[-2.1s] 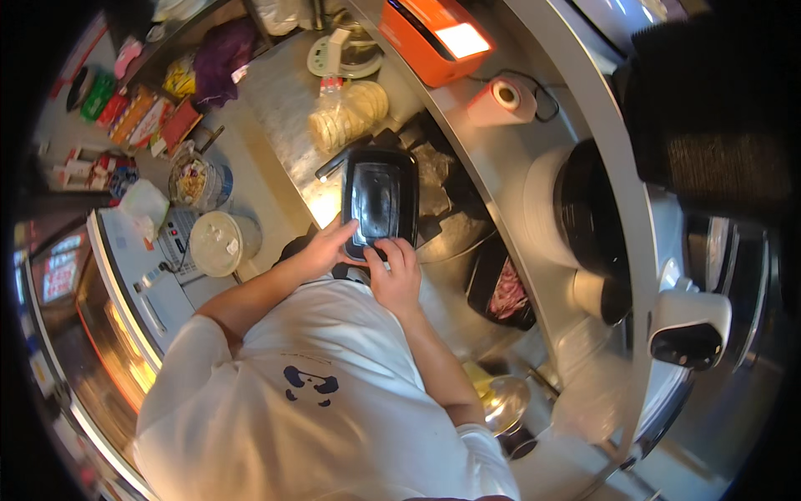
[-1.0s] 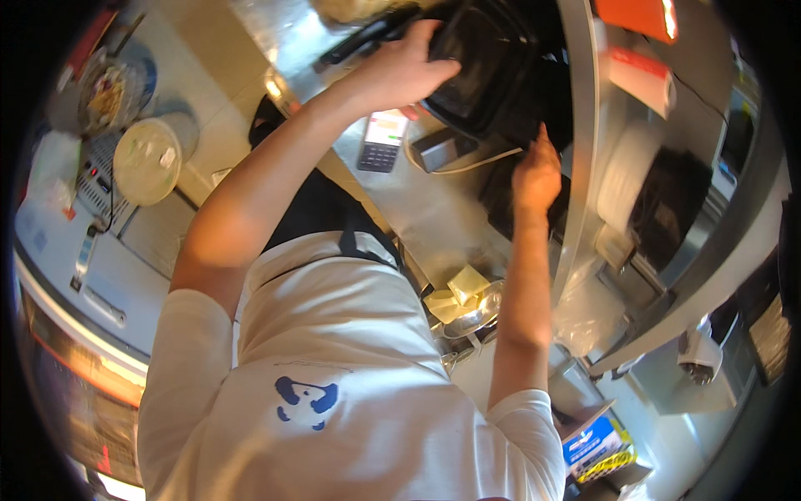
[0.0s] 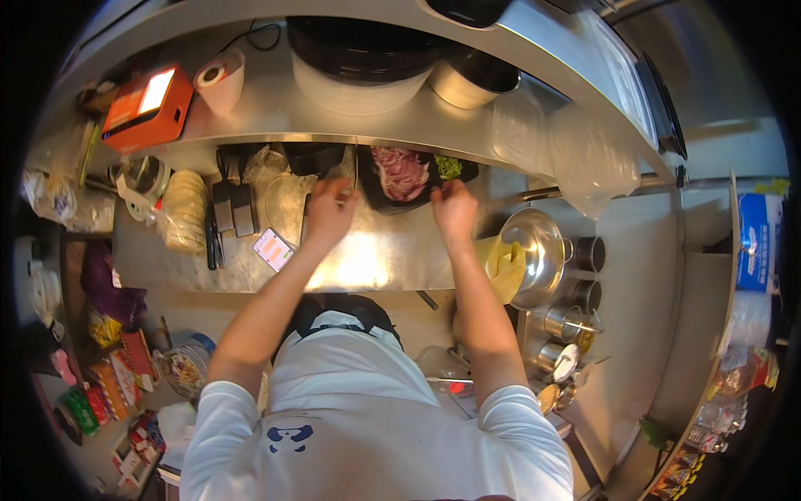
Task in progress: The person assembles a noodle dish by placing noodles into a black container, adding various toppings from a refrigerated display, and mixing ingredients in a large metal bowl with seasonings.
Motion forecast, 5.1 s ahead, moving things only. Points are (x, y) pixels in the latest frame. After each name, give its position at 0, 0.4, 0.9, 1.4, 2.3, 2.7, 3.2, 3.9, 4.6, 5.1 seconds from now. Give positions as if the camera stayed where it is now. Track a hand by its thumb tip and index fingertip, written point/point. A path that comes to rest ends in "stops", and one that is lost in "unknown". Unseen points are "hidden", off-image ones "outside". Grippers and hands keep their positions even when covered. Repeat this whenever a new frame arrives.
black takeaway container: hidden hidden hidden hidden (378, 183) (378, 181) (380, 185) (298, 246) (147, 376) (83, 336)
black tray of sliced meat and onion: (398, 175) (379, 177) (376, 174) (408, 198) (424, 209) (428, 202) (433, 191) (417, 210) (417, 210) hidden
stack of black containers: (390, 200) (373, 205) (357, 187) (357, 187) (357, 187) (357, 187) (357, 187) (357, 187) (357, 187) hidden
left hand: (355, 192)/(347, 182) (347, 191)/(334, 191) (340, 183)/(328, 183) (375, 223)/(366, 221) (346, 191)/(336, 186) (349, 192)/(336, 189) (353, 197)/(346, 195) (281, 296)/(283, 284) (173, 401)/(168, 399) (99, 361)/(95, 357)
right hand: (437, 187)/(447, 183) (403, 208)/(408, 210) (397, 201)/(398, 208) (438, 228)/(447, 239) (441, 235)/(446, 243) (438, 221)/(443, 217) (413, 207)/(419, 208) (400, 246)/(392, 239) (200, 305)/(200, 306) (119, 293)/(125, 290)

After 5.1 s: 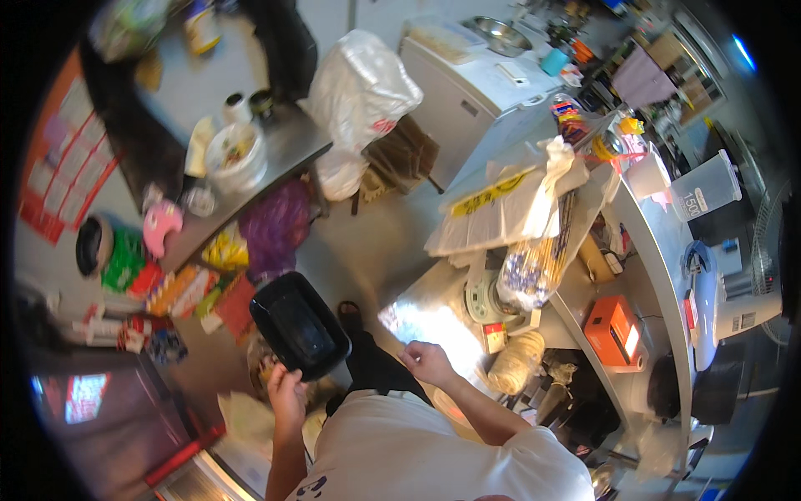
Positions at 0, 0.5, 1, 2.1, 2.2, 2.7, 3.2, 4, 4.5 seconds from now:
black takeaway container: (299, 327) (325, 182) (479, 119) (517, 72) stops
portion of yellow noodles: hidden hidden hidden hidden hidden hidden hidden (501, 44) outside
small clear plastic bag: hidden hidden (508, 44) (508, 44) (508, 44) (508, 44) (508, 44) (503, 35) outside
left hand: (297, 370)/(295, 362) (294, 212)/(294, 209) (389, 137)/(389, 140) (484, 83)/(481, 85) (489, 78)/(485, 81) (497, 73)/(497, 78) (491, 91)/(487, 88) (491, 97)/(491, 98) (492, 95)/(491, 96)
right hand: (401, 352)/(407, 355) (353, 199)/(351, 204) (482, 136)/(479, 140) (527, 93)/(527, 90) (527, 97)/(525, 91) (528, 98)/(522, 90) (523, 47)/(521, 42) (504, 36)/(498, 32) outside

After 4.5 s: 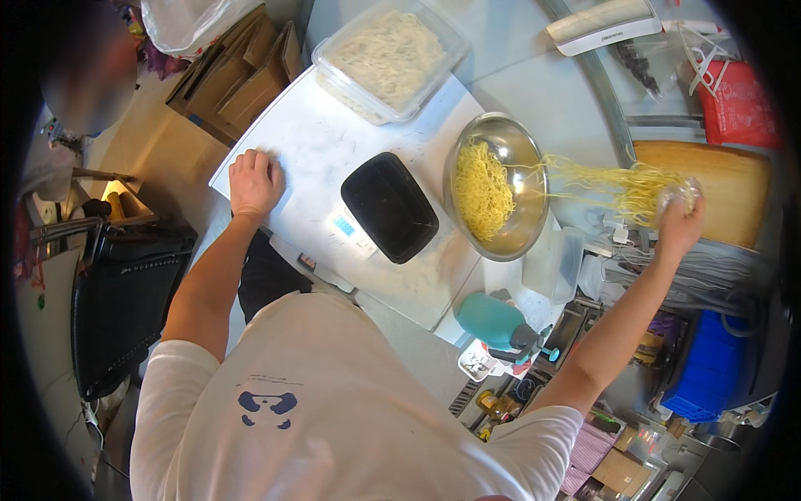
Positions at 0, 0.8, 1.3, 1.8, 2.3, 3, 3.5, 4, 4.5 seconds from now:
black takeaway container: (389, 207) (389, 207) (389, 207) (389, 207) (389, 207) (389, 207) (389, 207) (394, 203) (301, 196)
portion of yellow noodles: (638, 192) (609, 195) (638, 203) (385, 204) (379, 208) (384, 203) (388, 203) (387, 202) (303, 202)
small clear plastic bag: (677, 199) (661, 206) (716, 226) (421, 216) (406, 198) (420, 228) (427, 197) (417, 227) (495, 212)
left hand: (273, 165)/(267, 161) (274, 163)/(269, 162) (275, 164)/(270, 161) (274, 164)/(270, 160) (274, 163)/(270, 160) (275, 166)/(270, 162) (277, 164)/(270, 163) (359, 177)/(350, 184) (245, 205)/(245, 215)
right hand: (675, 189)/(687, 178) (661, 200)/(671, 186) (709, 208)/(718, 189) (426, 211)/(429, 189) (421, 199)/(399, 180) (418, 234)/(415, 202) (429, 188)/(431, 170) (416, 222)/(417, 206) (514, 193)/(524, 197)

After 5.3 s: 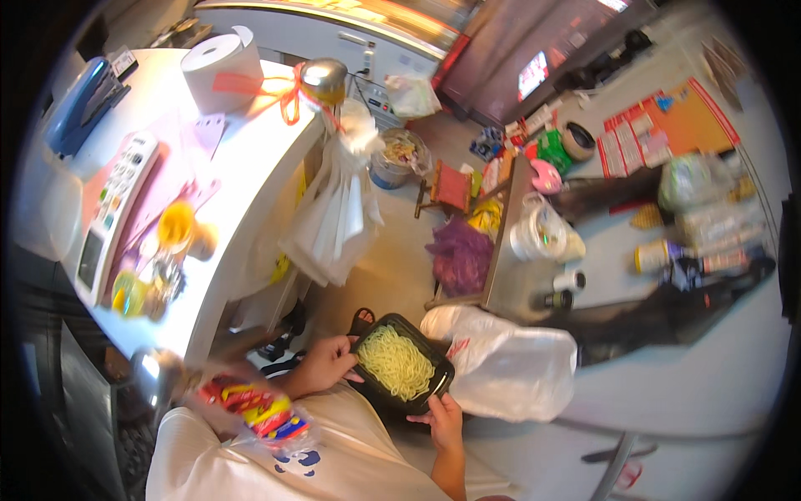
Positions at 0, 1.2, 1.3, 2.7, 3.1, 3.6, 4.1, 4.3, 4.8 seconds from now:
black takeaway container: (400, 364) (405, 99) (399, 97) (180, 125) stops
portion of yellow noodles: (397, 362) (404, 99) (398, 97) (179, 124) (178, 116) stops
left hand: (357, 356)/(345, 360) (386, 124)/(384, 128) (381, 122)/(379, 127) (191, 140)/(191, 153) (204, 98)/(207, 101) (213, 17)/(212, 16) (202, 57)/(207, 59) (198, 61)/(197, 63) (203, 63)/(201, 68)
right hand: (435, 396)/(425, 390) (444, 102)/(445, 110) (442, 97)/(443, 105) (265, 37)/(270, 39) (255, 32)/(259, 29) (209, 18)/(206, 31) (217, 29)/(218, 33) (222, 30)/(216, 29) (232, 34)/(233, 37)

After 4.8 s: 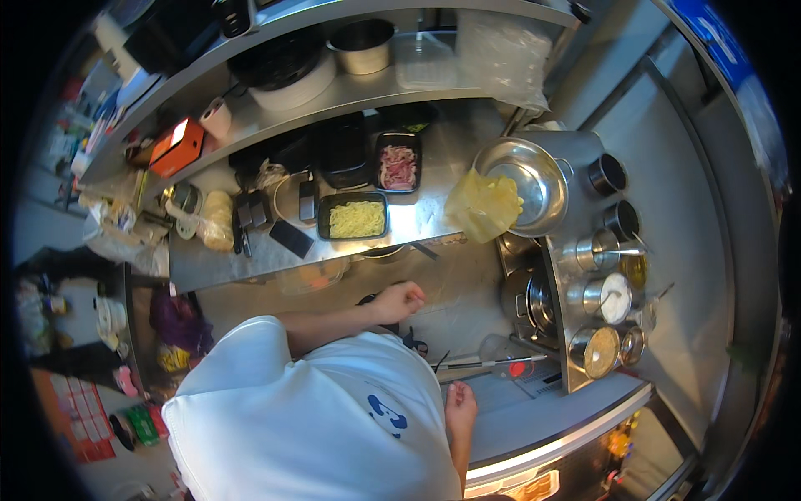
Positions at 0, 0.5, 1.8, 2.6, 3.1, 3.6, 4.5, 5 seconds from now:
left hand: (421, 302)/(420, 296) (403, 252)/(404, 262) (267, 177)/(267, 171) (390, 232)/(399, 226) (473, 350)/(478, 356) (466, 377)/(472, 382) (437, 391)/(447, 394) (405, 377)/(416, 383)
right hand: (455, 386)/(457, 384) (467, 316)/(462, 306) (369, 258)/(371, 254) (413, 237)/(417, 237) (505, 329)/(500, 322) (514, 371)/(508, 362) (490, 379)/(479, 362) (467, 368)/(450, 348)

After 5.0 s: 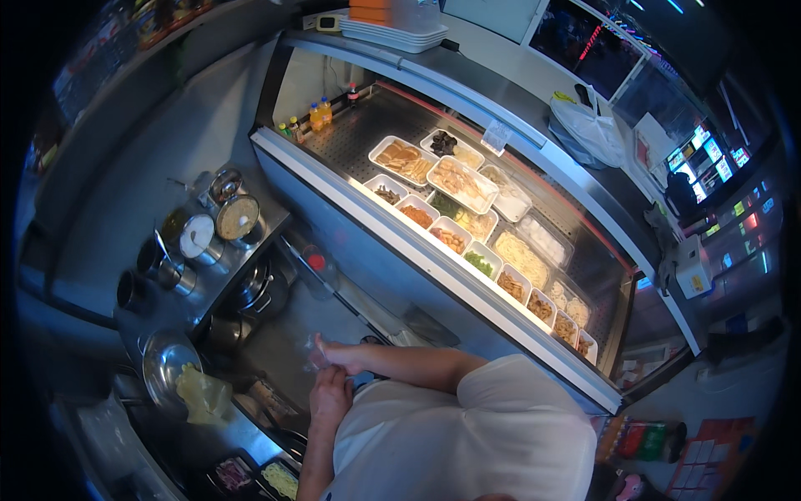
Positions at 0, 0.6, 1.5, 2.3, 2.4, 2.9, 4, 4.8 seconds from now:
black takeaway container: (282, 480) (282, 480) (295, 496) (354, 396) (356, 391) (404, 351) (527, 181) (485, 176)
portion of yellow noodles: (282, 480) (282, 480) (310, 484) (326, 380) (329, 376) (369, 361) (452, 270) (443, 245)
left hand: (349, 384)/(345, 373) (315, 476)/(321, 468) (335, 499)/(332, 495) (316, 418)/(307, 406) (320, 416)/(310, 401) (350, 402)/(345, 391) (425, 337)/(420, 326) (417, 311)/(414, 302)
right hand: (312, 334)/(310, 359) (323, 381)/(324, 385) (334, 392)/(338, 388) (420, 368)/(418, 367) (425, 363)/(422, 364) (487, 326)/(461, 328) (472, 279)/(471, 273) (480, 269)/(476, 264)

